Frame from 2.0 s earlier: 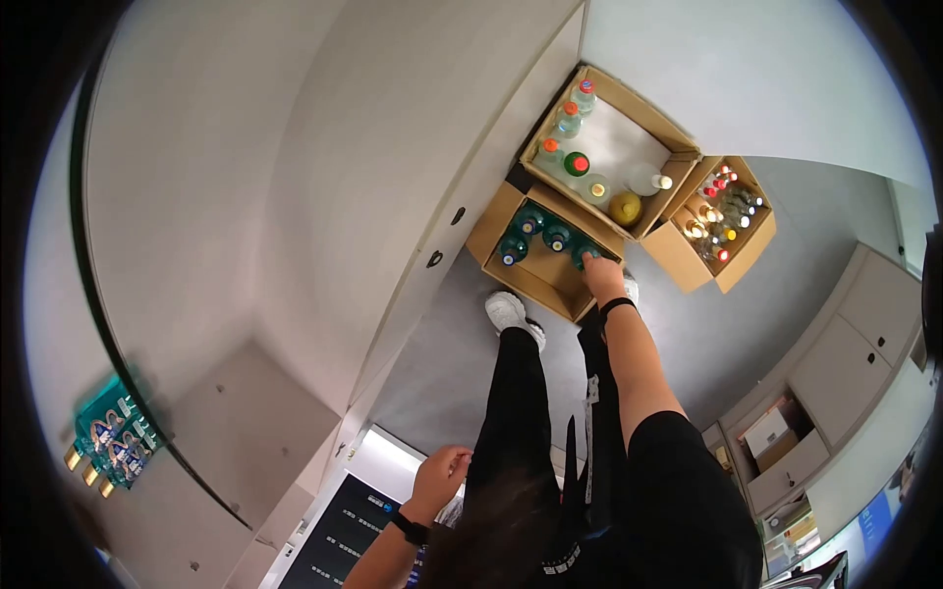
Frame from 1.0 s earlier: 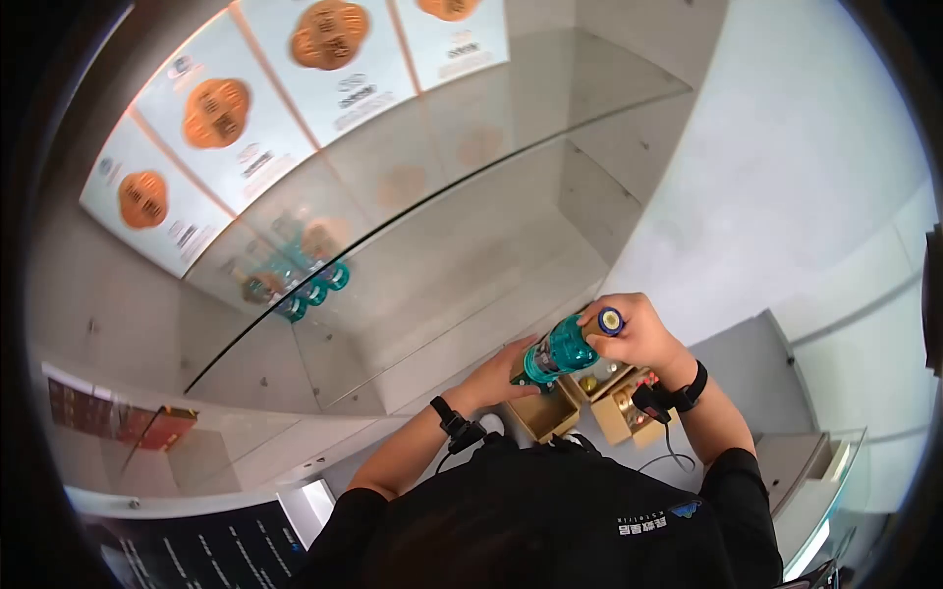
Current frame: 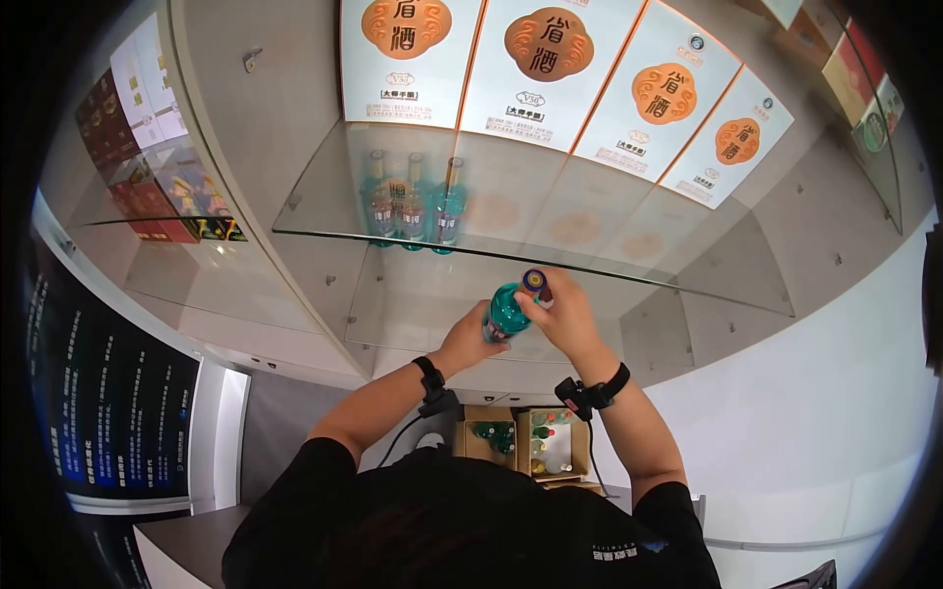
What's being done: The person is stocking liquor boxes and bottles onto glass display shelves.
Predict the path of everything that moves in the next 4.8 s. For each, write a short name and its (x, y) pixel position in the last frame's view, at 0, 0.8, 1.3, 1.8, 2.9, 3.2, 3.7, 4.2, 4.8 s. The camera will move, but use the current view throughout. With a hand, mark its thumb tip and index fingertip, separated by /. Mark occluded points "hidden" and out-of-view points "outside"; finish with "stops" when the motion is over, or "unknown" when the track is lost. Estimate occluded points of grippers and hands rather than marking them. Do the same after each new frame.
teal glass liquor bottle: (510, 311) (489, 273) (493, 259) (491, 232) (481, 209) (471, 201) (484, 193) stops
left hand: (507, 347)/(498, 305) (493, 317)/(477, 279) (494, 303)/(481, 273) (491, 270)/(472, 246) (488, 240)/(479, 245) (476, 230)/(469, 236) (496, 235)/(493, 233) (551, 402)/(555, 398) (511, 412)/(514, 405)
right hand: (518, 298)/(531, 281) (502, 258)/(514, 241) (509, 260)/(519, 236) (560, 341)/(563, 323) (599, 444)/(602, 434) (600, 450)/(602, 441) (593, 461)/(594, 455) (576, 473)/(576, 469) (534, 508)/(533, 505)

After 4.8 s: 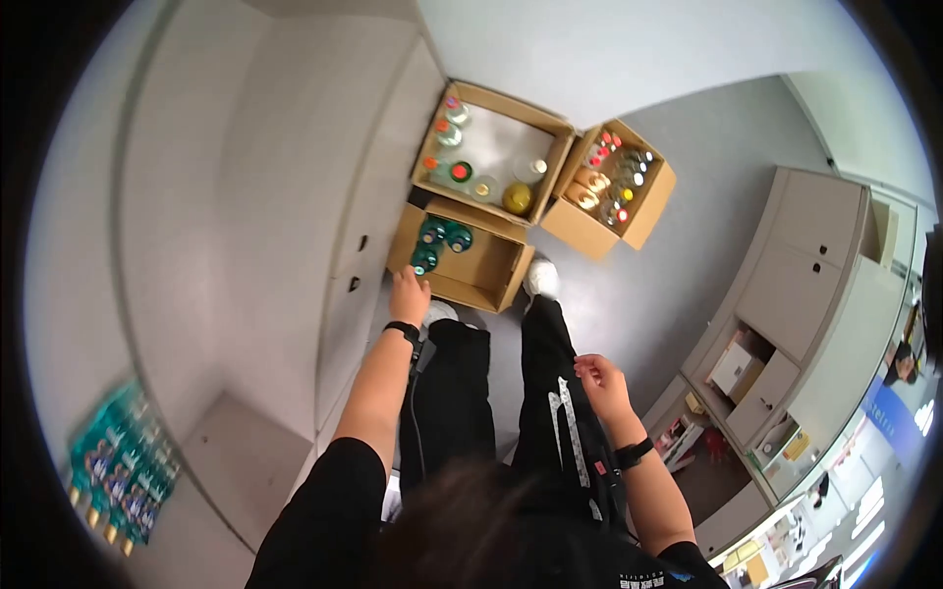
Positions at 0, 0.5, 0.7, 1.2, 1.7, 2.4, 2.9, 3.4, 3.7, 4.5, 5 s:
teal glass liquor bottle: (424, 259) (422, 250) (427, 264) (441, 363) (404, 518) (247, 553) (252, 555) (138, 490) (113, 441) (106, 399) (109, 422)
left hand: (421, 280)/(410, 270) (421, 262)/(414, 262) (419, 276)/(411, 275) (422, 416)/(406, 407) outside outside outside (158, 543)/(124, 520) (121, 481)/(99, 468) (106, 423)/(95, 421) (116, 458)/(108, 459)
right hand: (582, 368)/(577, 360) (573, 376)/(569, 370) (562, 376)/(558, 370) (497, 406)/(484, 367) (440, 538)/(373, 505) outside/(262, 575) outside/(266, 548) (298, 505)/(265, 468) (309, 492)/(285, 453) (249, 484)/(230, 446) (105, 494)/(82, 468)

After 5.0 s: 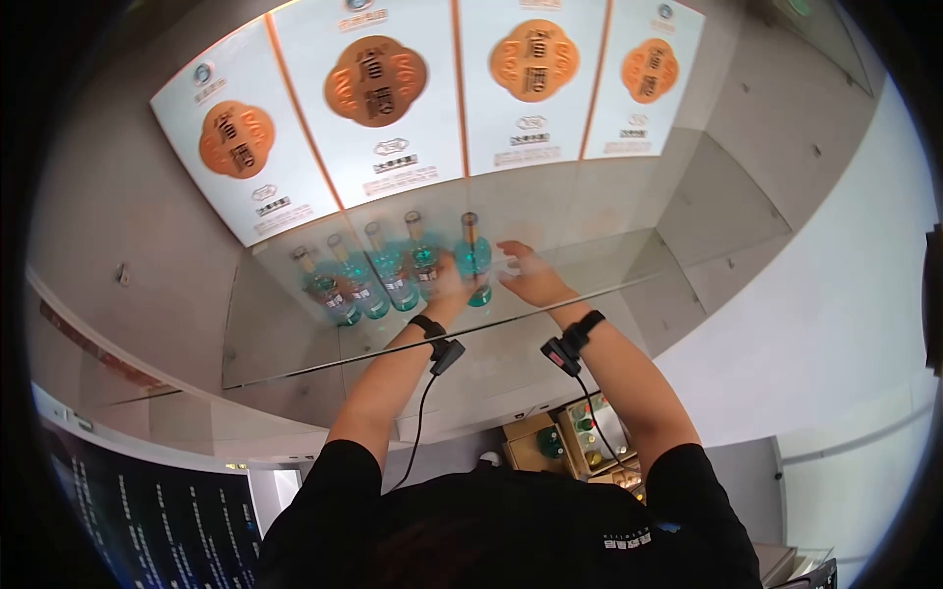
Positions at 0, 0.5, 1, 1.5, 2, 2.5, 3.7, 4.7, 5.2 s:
teal glass liquor bottle: (553, 448) (553, 448) (553, 448) (553, 448) (553, 448) (553, 448) (572, 462) (541, 392) (523, 338)
left hand: (483, 277)/(453, 255) (463, 303)/(448, 273) (454, 321)/(443, 292) (522, 386)/(523, 382) (569, 427)/(566, 426) (572, 439)/(575, 428) (592, 456)/(588, 448) (555, 363)/(559, 345) (536, 331)/(539, 313)
right hand: (499, 273)/(503, 248) (463, 271)/(469, 243) (458, 269)/(469, 235) (574, 340)/(571, 332) (611, 471)/(612, 466) (595, 506)/(595, 504) (584, 488)/(603, 466) (554, 440)/(541, 396) (515, 378)/(511, 346)

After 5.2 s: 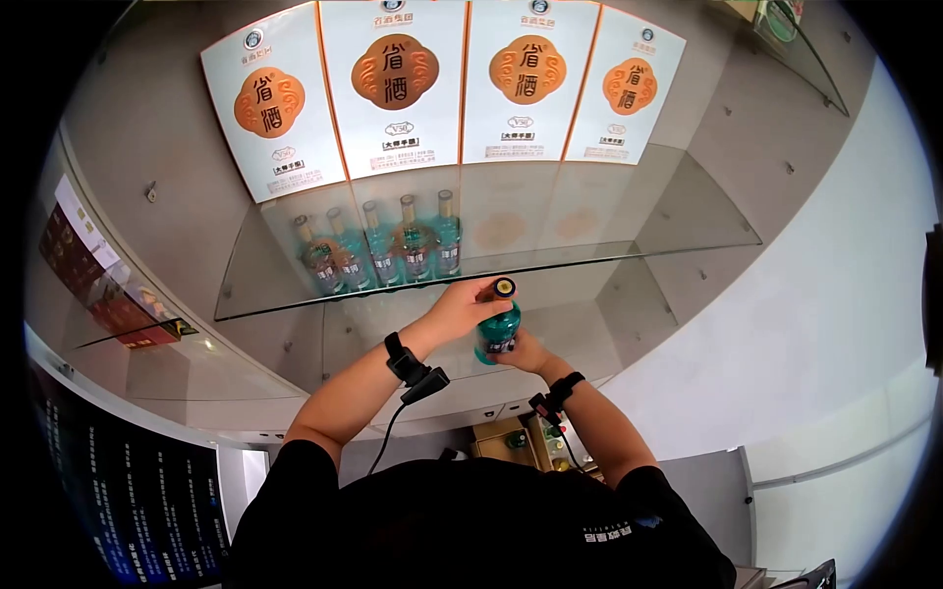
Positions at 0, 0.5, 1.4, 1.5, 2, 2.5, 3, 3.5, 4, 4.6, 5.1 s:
teal glass liquor bottle: (500, 325) (493, 317) (496, 302) (499, 293) (490, 269) (488, 252) (480, 243) (480, 236) (484, 226) stops
left hand: (510, 306)/(515, 291) (500, 294)/(506, 278) (502, 272)/(508, 261) (506, 267)/(511, 258) (497, 243)/(498, 226) (491, 226)/(491, 205) (485, 212)/(484, 196) (485, 201)/(483, 188) (488, 210)/(491, 181) (580, 404)/(586, 404) (548, 421)/(549, 418)
right hand: (488, 360)/(487, 330) (482, 345)/(485, 316) (493, 338)/(504, 308) (502, 338)/(515, 307) (564, 377)/(572, 358) (602, 422)/(613, 407) (605, 440)/(615, 426) (605, 460)/(613, 451) (594, 514)/(597, 510) (582, 498)/(585, 494) (565, 553)/(566, 552)

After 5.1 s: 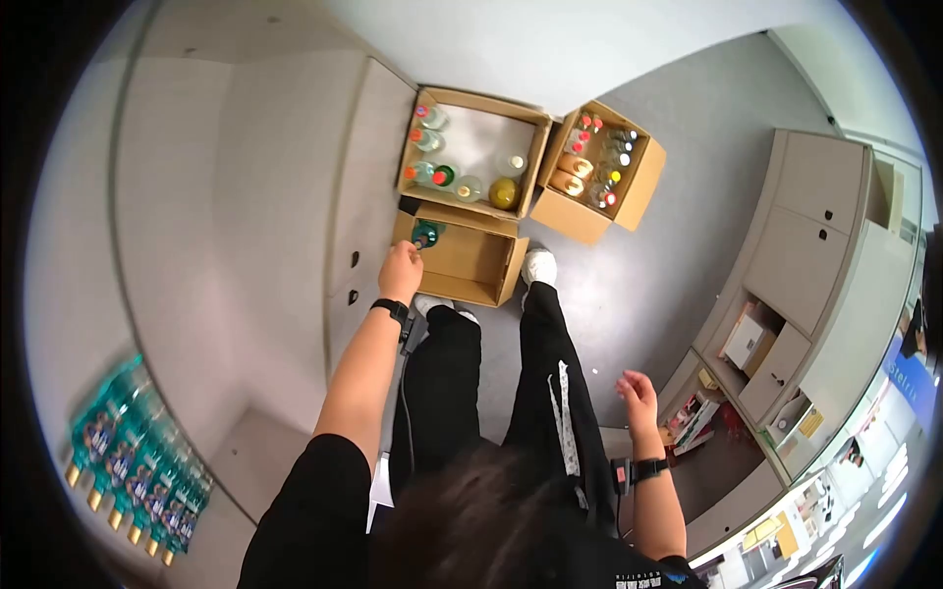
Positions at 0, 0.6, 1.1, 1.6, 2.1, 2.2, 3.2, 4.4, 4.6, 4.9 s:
teal glass liquor bottle: (426, 234) (425, 225) (444, 282) (466, 419) (437, 554) (396, 570) (155, 507) (98, 410) (96, 426) (95, 432)
left hand: (417, 256)/(413, 250) (423, 237)/(418, 233) (434, 303)/(423, 294) (440, 522)/(423, 511) outside outside (141, 557)/(123, 538) (76, 436)/(72, 430) (76, 452)/(72, 447) (79, 460)/(74, 455)
right hand: (620, 384)/(621, 375) (599, 411)/(600, 403) (582, 377)/(580, 369) (504, 463)/(474, 417) (499, 566)/(443, 544) (477, 583)/(419, 560) (298, 479)/(248, 444) (408, 436)/(387, 416) (410, 432)/(390, 412) (419, 430)/(398, 410)

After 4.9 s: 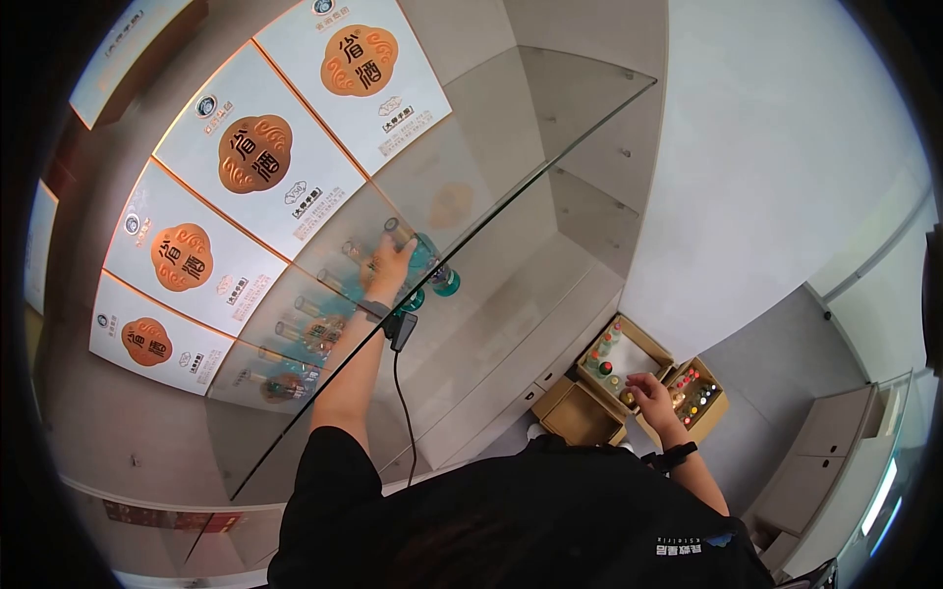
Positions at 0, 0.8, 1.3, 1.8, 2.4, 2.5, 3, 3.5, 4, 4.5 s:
teal glass liquor bottle: (427, 261) (418, 264) (422, 263) (420, 256) (418, 239) stops
left hand: (415, 245)/(401, 237) (406, 244)/(388, 220) (404, 243)/(389, 218) (393, 231)/(379, 234) (562, 336)/(568, 332) (590, 352)/(595, 350) (604, 356)/(599, 354) (600, 350)/(599, 338) (598, 341)/(598, 336) (609, 346)/(608, 341)
right hand: (631, 390)/(627, 380) (628, 402)/(625, 392) (650, 431)/(648, 425) (656, 444)/(656, 444) (653, 427)/(653, 425) (657, 425)/(656, 424) (658, 454)/(654, 460) (659, 482)/(654, 488) (652, 478)/(648, 481) (658, 410)/(659, 408)

